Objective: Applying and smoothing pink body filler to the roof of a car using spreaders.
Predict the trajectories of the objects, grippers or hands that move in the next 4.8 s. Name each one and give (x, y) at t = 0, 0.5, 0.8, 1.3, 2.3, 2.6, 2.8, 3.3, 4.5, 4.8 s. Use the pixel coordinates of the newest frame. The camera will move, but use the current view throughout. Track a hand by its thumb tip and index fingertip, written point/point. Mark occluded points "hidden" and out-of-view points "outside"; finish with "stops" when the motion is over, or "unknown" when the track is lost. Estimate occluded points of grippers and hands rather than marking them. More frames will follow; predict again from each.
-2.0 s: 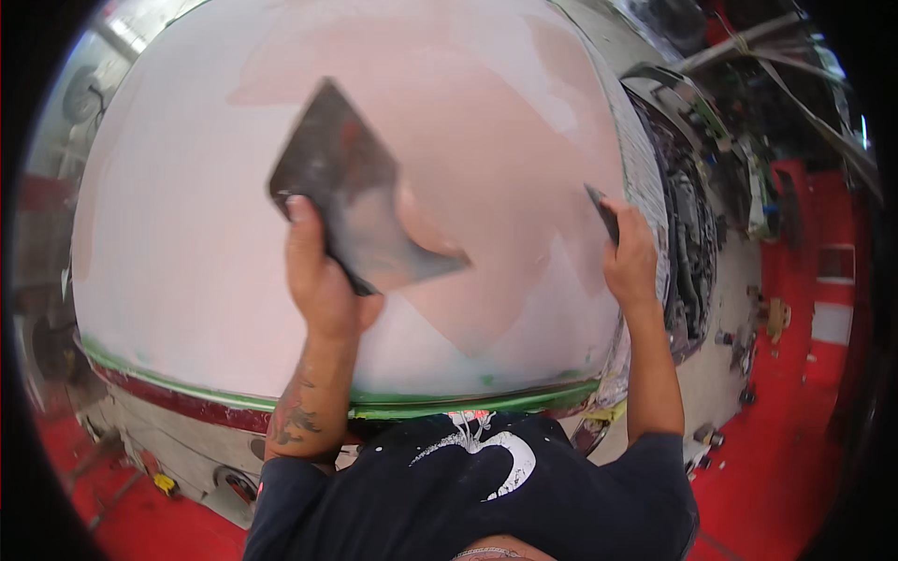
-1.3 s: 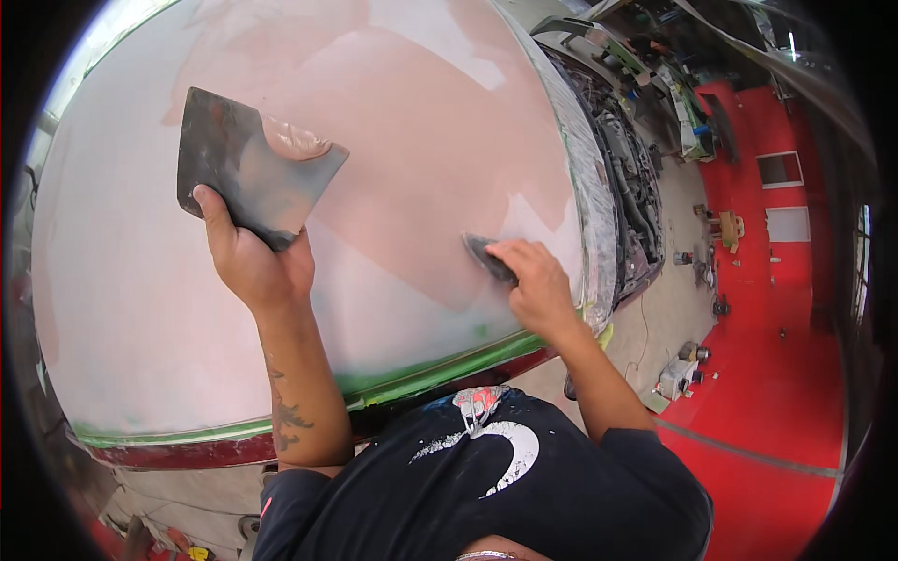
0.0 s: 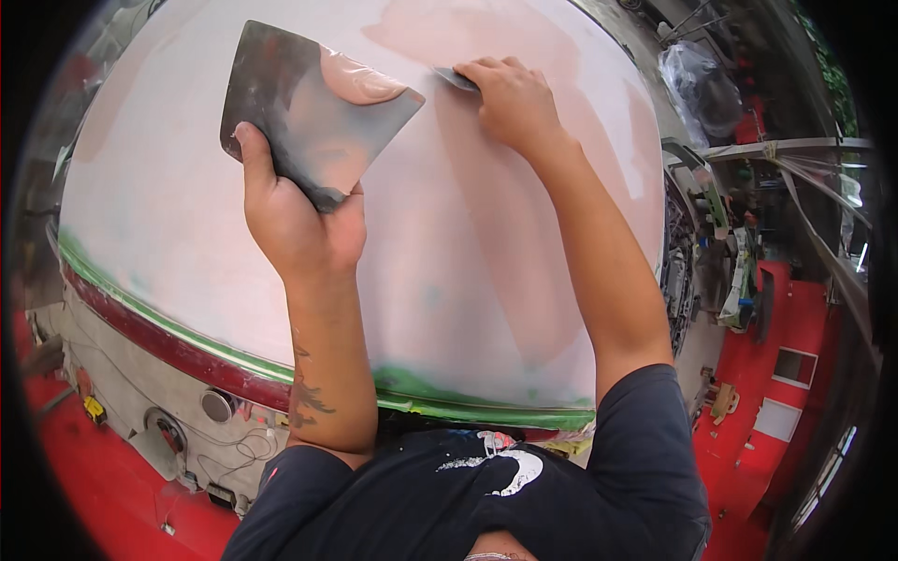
large metal spreader plate with pink filler: (314, 112) (339, 108) (356, 104) (565, 228) (342, 117) (348, 115) (355, 118) (448, 140) (392, 140) (384, 138)
small gray metal spreader: (457, 81) (508, 258) (549, 366) (609, 304) (489, 141) (531, 237) (546, 289) (582, 365) (543, 159) (578, 247)
left hand: (241, 131)/(270, 96) (269, 122)/(297, 92) (285, 118)/(316, 88) (537, 198)/(564, 194) (269, 121)/(300, 91) (282, 120)/(315, 90) (293, 119)/(327, 92) (378, 125)/(417, 103) (336, 129)/(371, 99) (335, 130)/(368, 105)
right hand: (498, 92)/(464, 68) (529, 280)/(492, 266) (551, 390)/(531, 371) (596, 311)/(604, 293) (528, 147)/(494, 130) (557, 255)/(527, 235) (567, 312)/(542, 289) (598, 379)/(579, 357) (569, 168)/(544, 158) (595, 267)/(575, 248)

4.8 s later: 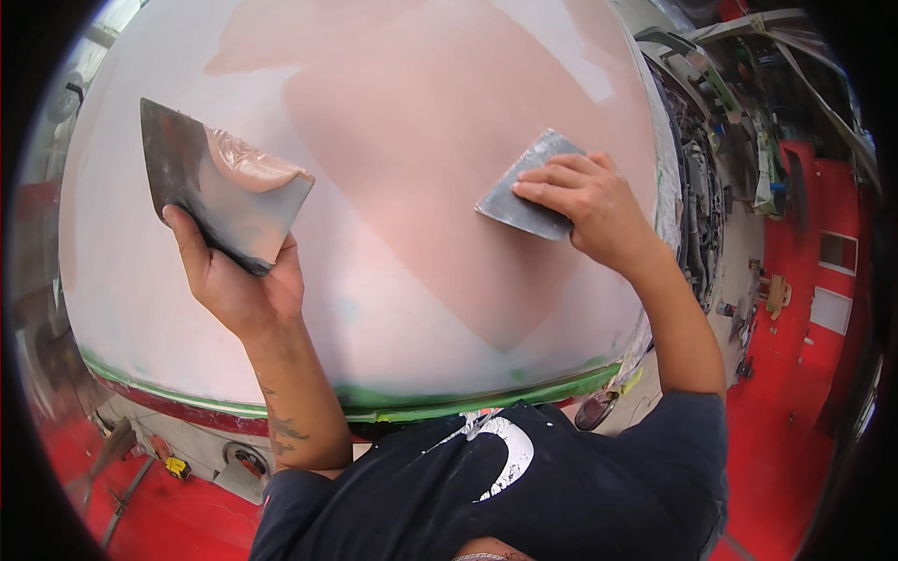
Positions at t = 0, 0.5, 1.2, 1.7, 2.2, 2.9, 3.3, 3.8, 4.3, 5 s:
large metal spreader plate with pink filler: (222, 185) (271, 175) (310, 206) (278, 195) (265, 195) (268, 184) (416, 230) (329, 195) (303, 193) (281, 177)
small gray metal spreader: (533, 187) (605, 286) (566, 101) (427, 16) (508, 150) (609, 297) (577, 250) outside (522, 82) (612, 241)
left hand: (170, 213)/(192, 166) (206, 201)/(241, 150) (236, 240)/(278, 154) (199, 240)/(243, 158) (200, 228)/(230, 161) (204, 212)/(239, 154) (364, 222)/(403, 165) (256, 222)/(295, 150) (235, 222)/(279, 158) (230, 194)/(260, 141)
right hand: (564, 204)/(528, 189) (625, 302)/(599, 283) (599, 122)/(570, 84) (475, 13)/(433, 5) (543, 160)/(508, 147) (623, 319)/(595, 295) (583, 275)/(553, 262) (520, 2)/outside (565, 92)/(521, 76) (627, 267)/(605, 250)

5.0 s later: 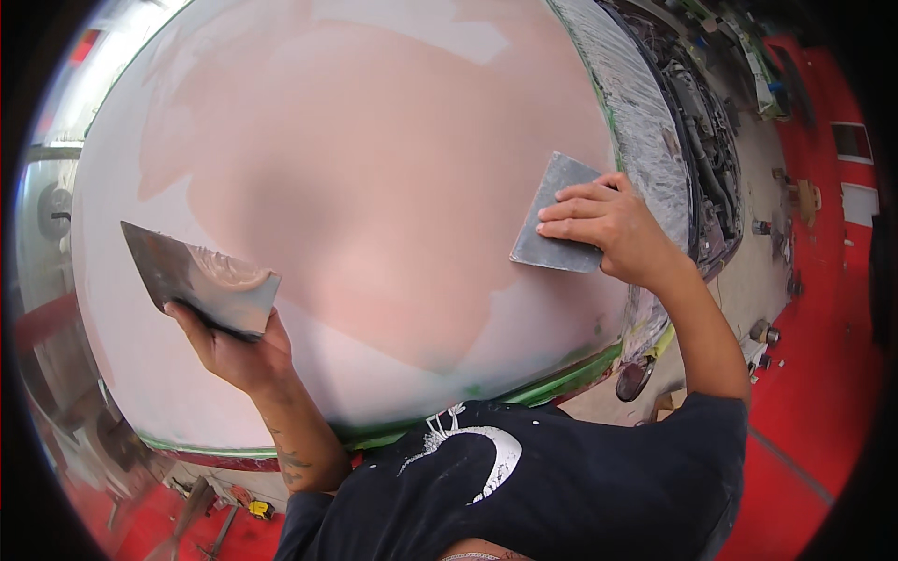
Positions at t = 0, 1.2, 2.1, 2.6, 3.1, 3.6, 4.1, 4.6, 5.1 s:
large metal spreader plate with pink filler: (202, 280) (265, 302) (312, 281) (279, 279) (213, 271) (284, 248) (278, 251) (264, 260) (267, 264)
small gray metal spreader: (561, 215) (361, 31) (613, 221) (600, 174) (557, 184) (474, 369) (558, 250) (559, 209) (601, 126)
left hand: (170, 310)/(178, 261) (211, 332)/(239, 265) (258, 304)/(289, 246) (235, 290)/(271, 229) (174, 302)/(194, 245) (233, 269)/(276, 232) (227, 271)/(265, 222) (209, 290)/(242, 235) (210, 288)/(244, 231)
right hand: (591, 239)/(553, 229) (385, 9)/(357, 15) (628, 249)/(611, 209) (617, 197)/(603, 158) (587, 211)/(564, 176) (514, 383)/(477, 346) (576, 280)/(543, 235) (587, 234)/(569, 201) (623, 142)/(606, 123)

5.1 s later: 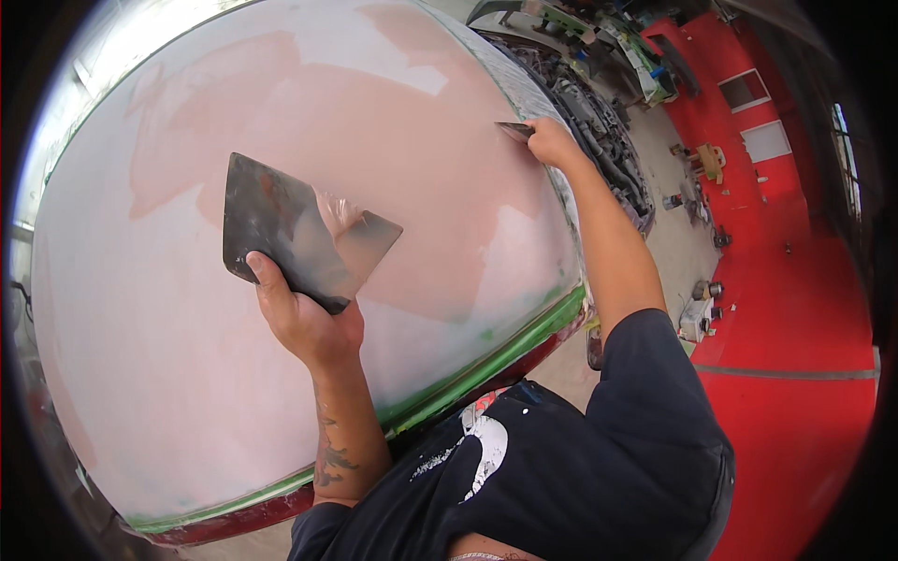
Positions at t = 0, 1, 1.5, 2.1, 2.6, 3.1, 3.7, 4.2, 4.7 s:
large metal spreader plate with pink filler: (303, 233) (301, 226) (317, 217) (401, 246) (352, 252) (319, 245) (331, 234) (460, 270) (387, 262)
small gray metal spreader: (516, 132) (490, 249) (480, 341) (548, 177) (521, 142) (490, 202) (482, 351) (536, 276) (527, 130)
left hand: (246, 257)/(276, 210) (245, 251)/(272, 206) (261, 240)/(292, 199) (343, 253)/(380, 214) (289, 261)/(319, 205) (259, 268)/(290, 209) (274, 253)/(308, 205) (417, 262)/(446, 235) (330, 267)/(370, 219)
right hand: (535, 138)/(520, 129) (517, 265)/(493, 241) (511, 349)/(483, 316) (564, 199)/(546, 167) (535, 153)/(527, 143) (520, 216)/(493, 192) (508, 363)/(480, 339) (542, 296)/(521, 272) (542, 139)/(534, 126)

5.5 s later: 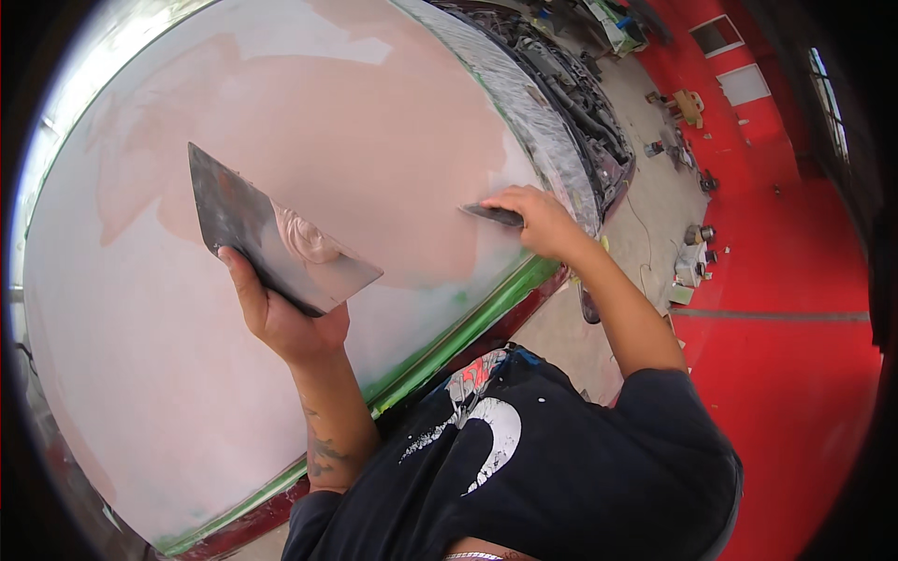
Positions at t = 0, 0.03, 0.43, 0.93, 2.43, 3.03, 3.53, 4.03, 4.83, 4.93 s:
large metal spreader plate with pink filler: (272, 236) (273, 234) (270, 227) (404, 225) (295, 330) (255, 372) (244, 359) (293, 75) (209, 498) (211, 499)
small gray metal spreader: (492, 213) (492, 220) (488, 289) (529, 300) (384, 43) (371, 23) (357, 29) (388, 79) (325, 2) (333, 5)
left hand: (223, 258)/(250, 195) (222, 259)/(248, 196) (218, 255)/(245, 193) (367, 235)/(394, 204) (276, 386)/(255, 333) (250, 424)/(223, 374) (236, 410)/(216, 355) (275, 82)/(285, 95) (207, 535)/(203, 518) (209, 537)/(207, 521)
right hand: (529, 222)/(489, 202) (530, 231)/(489, 211) (521, 297)/(484, 278) (525, 351)/(527, 336) (417, 43)/(393, 45) (398, 18)/(373, 20) (382, 21)/(358, 25) (413, 81)/(386, 83) outside outside

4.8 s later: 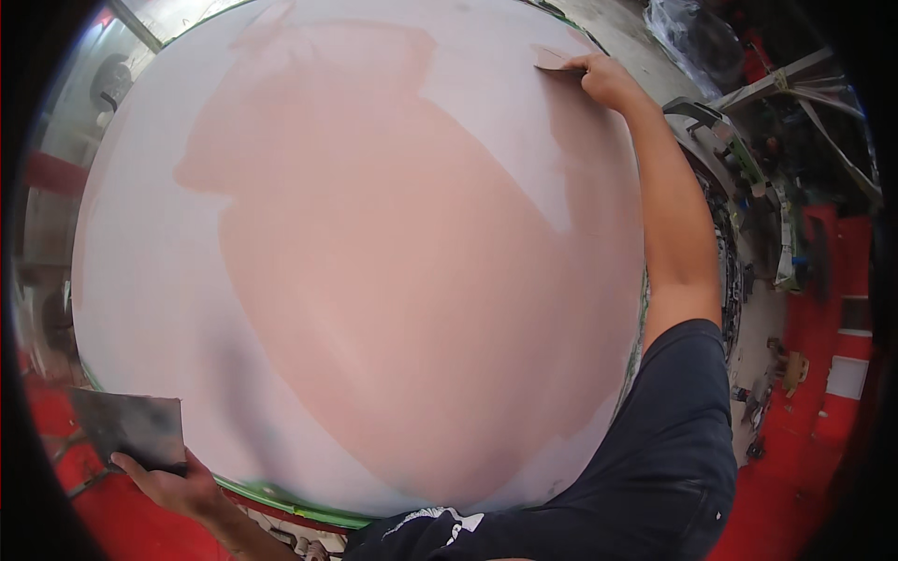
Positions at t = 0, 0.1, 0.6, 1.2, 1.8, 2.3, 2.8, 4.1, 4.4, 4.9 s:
large metal spreader plate with pink filler: (135, 429) (136, 431) (135, 448) (133, 431) (131, 414) (125, 410) (106, 403) (242, 402) (168, 461) (193, 439)
small gray metal spreader: (563, 74) (569, 86) (567, 61) (565, 115) (569, 205) (574, 272) (580, 338) (645, 154) (588, 65) (581, 129)
left hand: (114, 454)/(121, 429) (115, 457)/(122, 433) (143, 465)/(115, 456) (122, 450)/(113, 430) (118, 437)/(118, 422) (116, 438)/(112, 416) (110, 440)/(100, 414) (187, 419)/(203, 344) (161, 487)/(138, 444) (168, 459)/(166, 404)
right hand: (594, 81)/(566, 64) (600, 83)/(570, 68) (596, 64)/(572, 57) (606, 127)/(566, 110) (606, 224)/(574, 195) (610, 291)/(580, 261) (606, 363)/(578, 334) (661, 173)/(649, 140) (604, 74)/(592, 61) (621, 142)/(585, 119)

